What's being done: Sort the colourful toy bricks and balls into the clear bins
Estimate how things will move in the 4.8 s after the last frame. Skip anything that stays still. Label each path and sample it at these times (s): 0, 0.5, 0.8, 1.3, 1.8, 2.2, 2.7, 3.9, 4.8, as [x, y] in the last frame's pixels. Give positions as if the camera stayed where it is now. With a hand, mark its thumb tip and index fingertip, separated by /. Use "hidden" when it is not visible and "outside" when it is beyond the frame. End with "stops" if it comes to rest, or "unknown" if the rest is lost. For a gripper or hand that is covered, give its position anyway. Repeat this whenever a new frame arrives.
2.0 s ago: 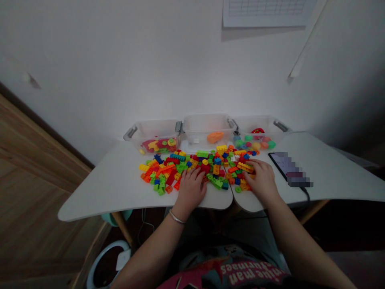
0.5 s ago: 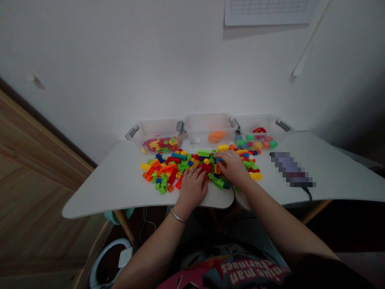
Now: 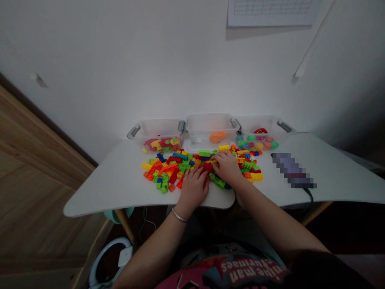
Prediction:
small yellow ball: hidden [220, 156] [243, 142] [258, 130] [243, 146] stops
small green brick: hidden hidden hidden hidden hidden hidden hidden [210, 179] [159, 134]
left hand: [207, 181]/[209, 172] [207, 182]/[209, 172] [207, 182]/[209, 172] [207, 182]/[209, 173] [207, 182]/[209, 172] [206, 182]/[208, 172] [206, 181]/[209, 172] [208, 181]/[210, 176] [158, 135]/[157, 134]
right hand: [213, 163]/[210, 160] [219, 158]/[218, 154] [242, 144]/[247, 137] [256, 132]/[260, 130] [250, 137]/[254, 131] [215, 181]/[214, 170] [215, 181]/[214, 174] [214, 181]/[212, 179] [214, 180]/[211, 180]

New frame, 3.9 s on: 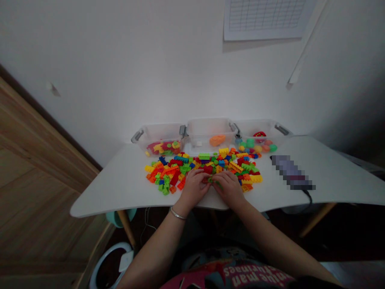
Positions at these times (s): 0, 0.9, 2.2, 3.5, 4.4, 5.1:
small green brick: [210, 180] [162, 138] hidden hidden hidden hidden
left hand: [208, 182]/[210, 177] [161, 138]/[159, 138] [209, 179]/[210, 177] [161, 142]/[161, 136] [183, 158]/[183, 154] [186, 171]/[183, 169]

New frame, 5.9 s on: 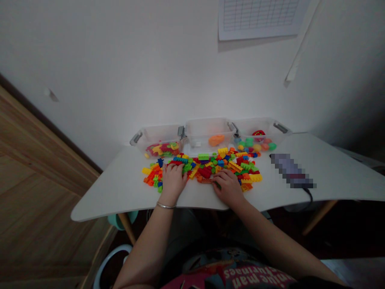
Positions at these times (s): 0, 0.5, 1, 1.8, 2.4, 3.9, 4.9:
small green brick: hidden [189, 161] [190, 164] [168, 150] [152, 140] hidden hidden
left hand: [186, 173]/[184, 166] [187, 160]/[189, 157] [189, 157]/[188, 158] [187, 162]/[183, 153] [157, 138]/[156, 135] [213, 181]/[217, 172] [211, 175]/[212, 173]
right hand: [214, 181]/[212, 182] [213, 182]/[212, 182] [214, 182]/[211, 182] [214, 181]/[211, 182] [213, 181]/[211, 182] [217, 181]/[214, 175] [218, 180]/[215, 174]

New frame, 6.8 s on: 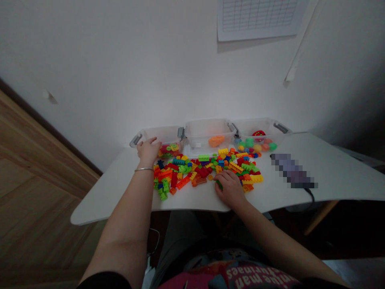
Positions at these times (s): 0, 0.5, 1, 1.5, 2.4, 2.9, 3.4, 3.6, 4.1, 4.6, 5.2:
small yellow brick: hidden hidden hidden hidden [163, 138] [152, 140] hidden hidden hidden hidden hidden
left hand: [160, 142]/[156, 139] [208, 176]/[212, 170] [211, 180]/[213, 179] [212, 185]/[212, 183] [165, 140]/[163, 135] [154, 142]/[153, 139] [159, 146]/[154, 137] [176, 152]/[174, 143] [212, 172]/[219, 165] [210, 169]/[213, 165] [214, 177]/[216, 175]

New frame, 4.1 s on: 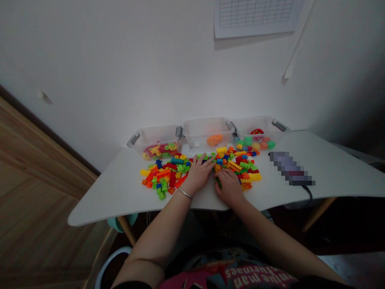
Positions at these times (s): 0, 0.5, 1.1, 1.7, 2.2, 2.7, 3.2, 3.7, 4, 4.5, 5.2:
small green brick: hidden hidden hidden [207, 176] [156, 143] [147, 141] hidden hidden hidden hidden hidden
left hand: [210, 171]/[217, 164] [208, 168]/[212, 164] [212, 176]/[215, 174] [206, 176]/[209, 174] [157, 144]/[155, 143] [147, 142]/[145, 142] [160, 147]/[150, 134] [213, 172]/[218, 162] [209, 170]/[211, 163] [211, 170]/[215, 163] [206, 169]/[205, 167]

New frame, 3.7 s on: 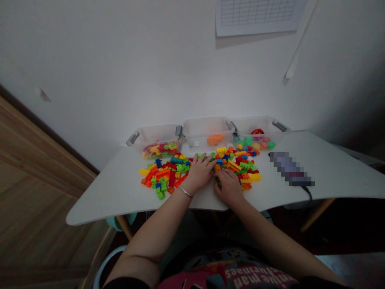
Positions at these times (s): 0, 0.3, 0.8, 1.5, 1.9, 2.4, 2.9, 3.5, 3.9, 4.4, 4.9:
small orange brick: hidden hidden hidden hidden [177, 149] [144, 138] hidden hidden hidden hidden hidden
left hand: [213, 172]/[217, 162] [209, 171]/[211, 164] [211, 170]/[215, 164] [205, 170]/[205, 167] [179, 152]/[177, 147] [147, 140]/[144, 137] [171, 148]/[171, 142] [208, 179]/[212, 176] [209, 179]/[210, 178] [207, 180]/[207, 179] [207, 178]/[207, 177]
right hand: [217, 181]/[213, 178] [216, 181]/[213, 178] [217, 181]/[213, 178] [216, 181]/[213, 178] [216, 182]/[212, 179] [209, 188]/[201, 181] [211, 186]/[205, 179] [214, 183]/[209, 178] stops

